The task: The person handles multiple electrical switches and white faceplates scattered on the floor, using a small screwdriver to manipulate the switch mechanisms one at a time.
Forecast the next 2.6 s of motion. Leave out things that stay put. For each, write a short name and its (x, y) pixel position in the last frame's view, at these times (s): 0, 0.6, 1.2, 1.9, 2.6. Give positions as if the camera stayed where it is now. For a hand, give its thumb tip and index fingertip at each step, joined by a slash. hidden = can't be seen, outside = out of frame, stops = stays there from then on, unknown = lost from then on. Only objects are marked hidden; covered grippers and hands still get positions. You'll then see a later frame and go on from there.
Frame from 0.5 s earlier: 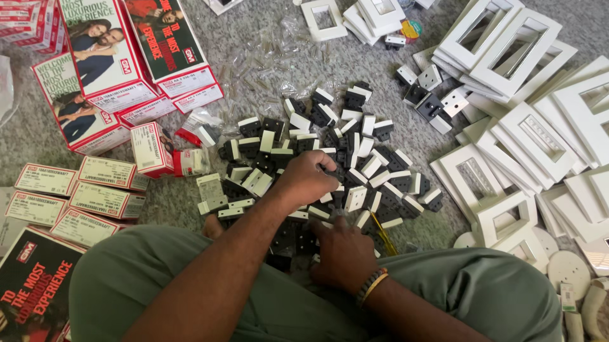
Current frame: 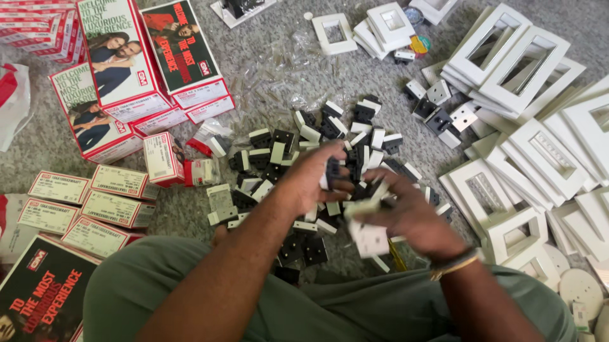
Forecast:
white socket module with black back: (335, 175) (358, 161) (443, 106) (448, 114) (448, 114)
white square socket module: (368, 235) (379, 163) (463, 87) (474, 126) (474, 126)
left hand: (339, 143)/(345, 157) (342, 124)/(380, 153) (352, 135)/(352, 140) (350, 131)/(347, 134) (309, 216)/(304, 199)
right hand: (356, 221)/(360, 179) (359, 193)/(359, 157) (441, 104)/(464, 81) (380, 232)/(377, 215) (308, 273)/(312, 232)

